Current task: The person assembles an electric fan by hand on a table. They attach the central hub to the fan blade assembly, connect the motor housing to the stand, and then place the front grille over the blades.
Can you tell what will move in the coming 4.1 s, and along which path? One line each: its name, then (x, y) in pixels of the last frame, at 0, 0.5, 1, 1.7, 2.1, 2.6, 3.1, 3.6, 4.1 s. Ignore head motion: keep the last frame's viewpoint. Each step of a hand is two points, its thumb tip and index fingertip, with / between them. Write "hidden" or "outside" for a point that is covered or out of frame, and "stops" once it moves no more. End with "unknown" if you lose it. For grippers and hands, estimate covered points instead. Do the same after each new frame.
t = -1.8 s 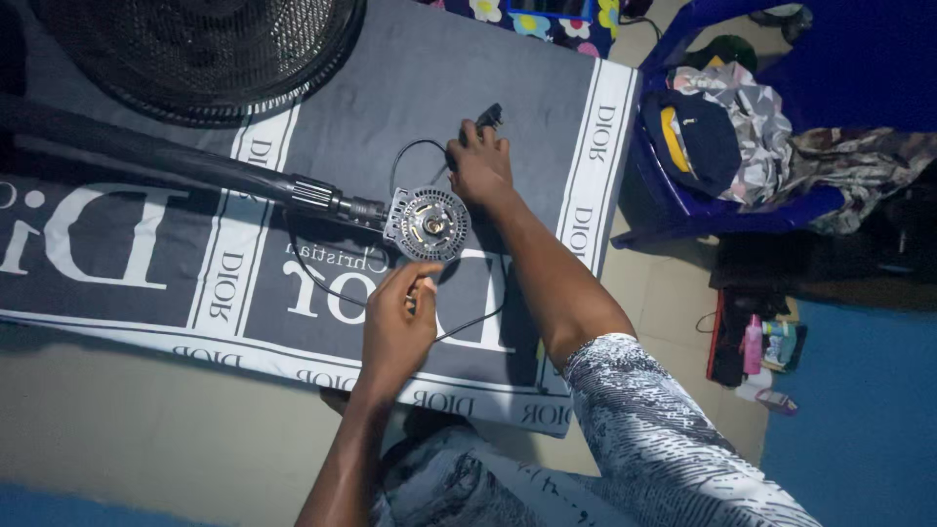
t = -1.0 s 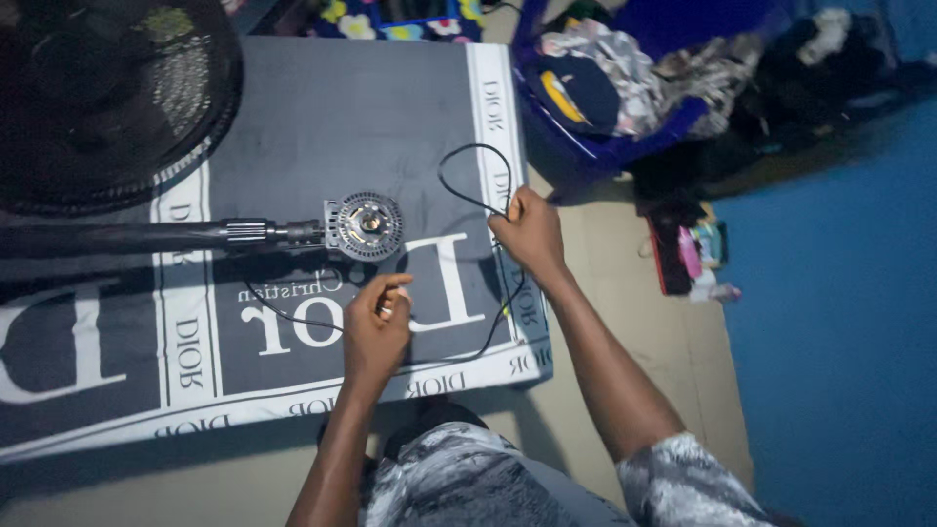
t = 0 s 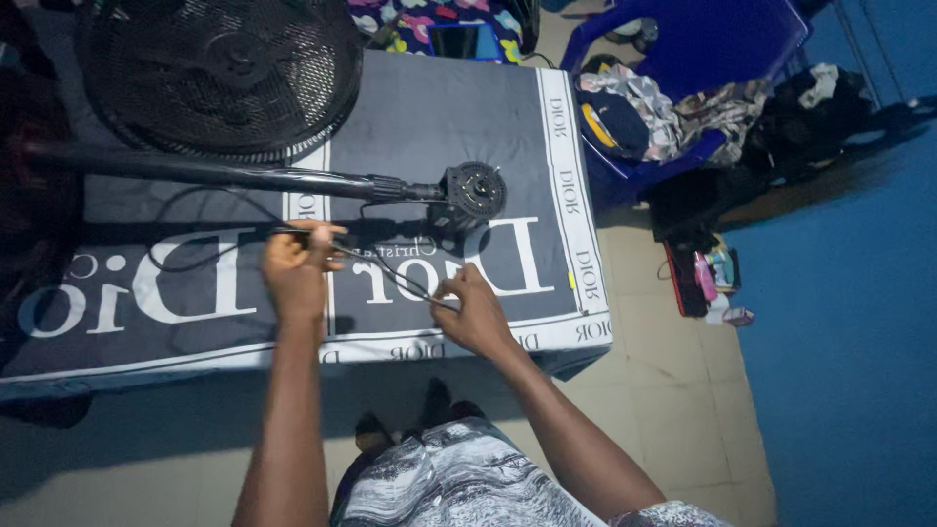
black power cord with plug: (344, 252) (280, 308) (248, 336) (238, 324) (196, 293) stops
left hand: (326, 229)/(322, 229) (221, 274)/(226, 268) (178, 292)/(180, 282) (159, 270)/(128, 273) (231, 239)/(213, 232) (272, 174)/(238, 176) (245, 147)/(232, 157) (268, 135)/(245, 138) (279, 147)/(268, 155)
right hand: (431, 305)/(438, 298) (407, 333)/(426, 309) (370, 321)/(377, 288) (338, 332)/(352, 290) (409, 281)/(428, 253) (439, 206)/(491, 162) (439, 197)/(490, 146) (455, 196)/(503, 154) (468, 194)/(514, 146)

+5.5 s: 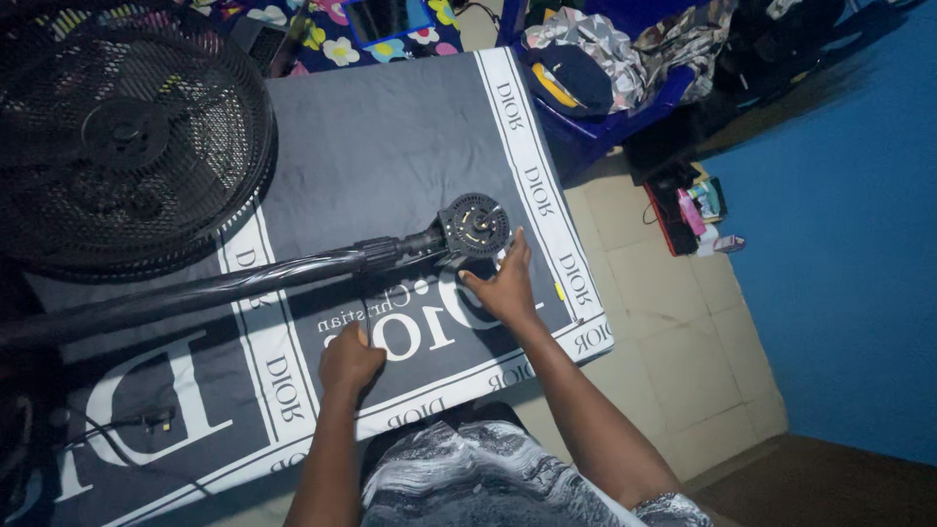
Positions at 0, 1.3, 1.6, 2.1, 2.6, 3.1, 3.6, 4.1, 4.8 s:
black power cord with plug: (168, 457) (76, 426) stops
black rear fan grille: (124, 135) (124, 135) (124, 135) (124, 135) (150, 121) (167, 119) (239, 129) (319, 122) (319, 114)
black front grille with fan blades: (122, 145) (122, 145) (122, 145) (122, 145) (142, 129) (157, 125) (228, 133) (309, 127) (301, 114)
left hand: (378, 352)/(360, 328) (337, 308)/(301, 288) (258, 235)/(221, 209) (142, 173)/(99, 143) (123, 167)/(89, 135) (143, 175)/(115, 147) (181, 177)/(158, 147) (224, 178)/(206, 153) (252, 185)/(236, 158)
right hand: (462, 274)/(525, 226) (460, 272)/(487, 223) (339, 184)/(356, 138) (245, 158)/(282, 140) (254, 172)/(263, 179) (288, 162)/(291, 160) (370, 159)/(384, 159) (440, 152)/(454, 159) (433, 135)/(477, 122)

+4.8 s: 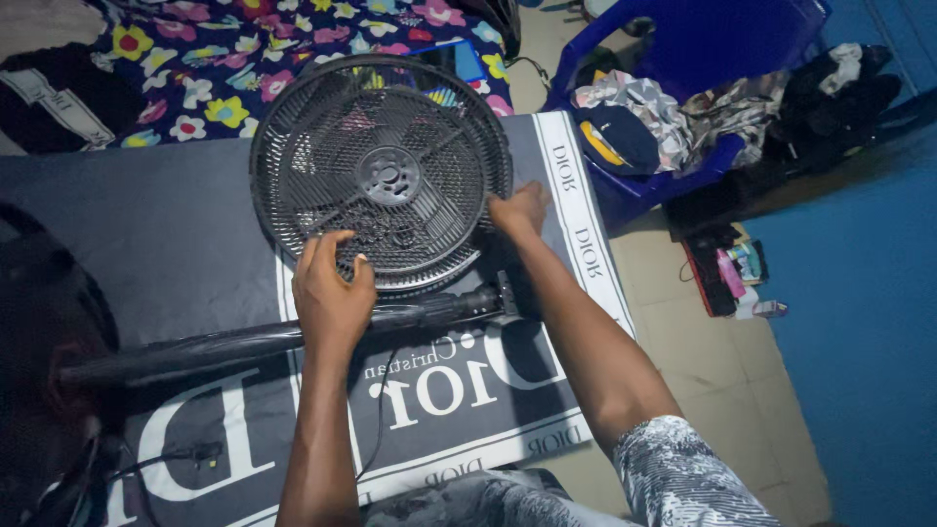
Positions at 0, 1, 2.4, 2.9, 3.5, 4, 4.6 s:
black rear fan grille: (388, 176) (374, 167) (411, 117) (488, 153) (518, 204) (551, 232) (596, 238)
left hand: (360, 259)/(348, 235) (374, 283)/(367, 263) (403, 297)/(397, 299) (468, 308)/(451, 293) (456, 367)/(443, 327) (475, 354)/(471, 327) (528, 363)/(500, 319)
right hand: (492, 197)/(532, 185) (447, 229)/(469, 208) (521, 199)/(531, 207) (607, 260)/(610, 262) (628, 329)/(623, 324) (660, 335)/(657, 313) (698, 337)/(695, 312)

